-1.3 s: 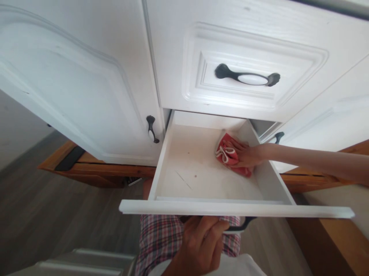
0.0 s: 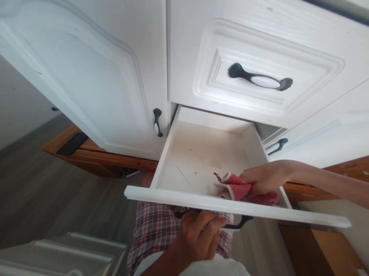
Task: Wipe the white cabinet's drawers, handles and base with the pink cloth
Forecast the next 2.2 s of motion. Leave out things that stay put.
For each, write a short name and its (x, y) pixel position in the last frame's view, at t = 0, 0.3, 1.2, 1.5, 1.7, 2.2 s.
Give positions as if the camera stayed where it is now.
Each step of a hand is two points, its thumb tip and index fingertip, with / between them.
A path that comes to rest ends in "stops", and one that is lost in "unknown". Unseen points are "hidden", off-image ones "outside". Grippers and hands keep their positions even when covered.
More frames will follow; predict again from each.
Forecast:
pink cloth with white trim: (241, 189) (173, 176) (174, 141) (175, 179) (181, 164) (192, 124)
white drawer with black handle: (220, 172) (222, 173) (217, 181) (215, 180) (218, 182) (218, 175)
left hand: (215, 227)/(223, 225) (213, 228)/(222, 225) (217, 229)/(221, 230) (215, 228)/(218, 231) (212, 227)/(223, 226) (210, 225)/(220, 220)
right hand: (246, 202)/(257, 198) (183, 179)/(178, 180) (174, 153)/(176, 139) (186, 183)/(172, 176) (180, 163)/(176, 167) (189, 127)/(188, 133)

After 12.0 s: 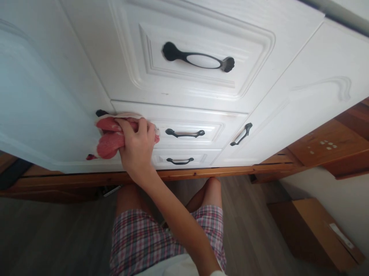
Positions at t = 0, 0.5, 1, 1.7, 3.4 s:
pink cloth with white trim: (116, 135) (187, 151) (177, 153) (164, 155) (226, 187)
right hand: (124, 137)/(117, 119) (192, 149)/(191, 141) unknown

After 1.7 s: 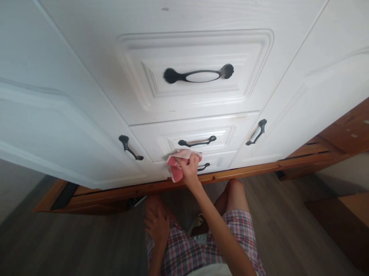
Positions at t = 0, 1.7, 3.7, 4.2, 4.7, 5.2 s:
pink cloth with white trim: (180, 164) (249, 188) hidden (239, 179) (239, 179) (242, 173)
left hand: (164, 215)/(157, 208) (161, 206)/(148, 201) (154, 196)/(148, 200) (153, 196)/(146, 200) (150, 197)/(146, 202) (146, 201)/(143, 205)
right hand: (180, 161)/(175, 157) (246, 182)/(252, 183) unknown

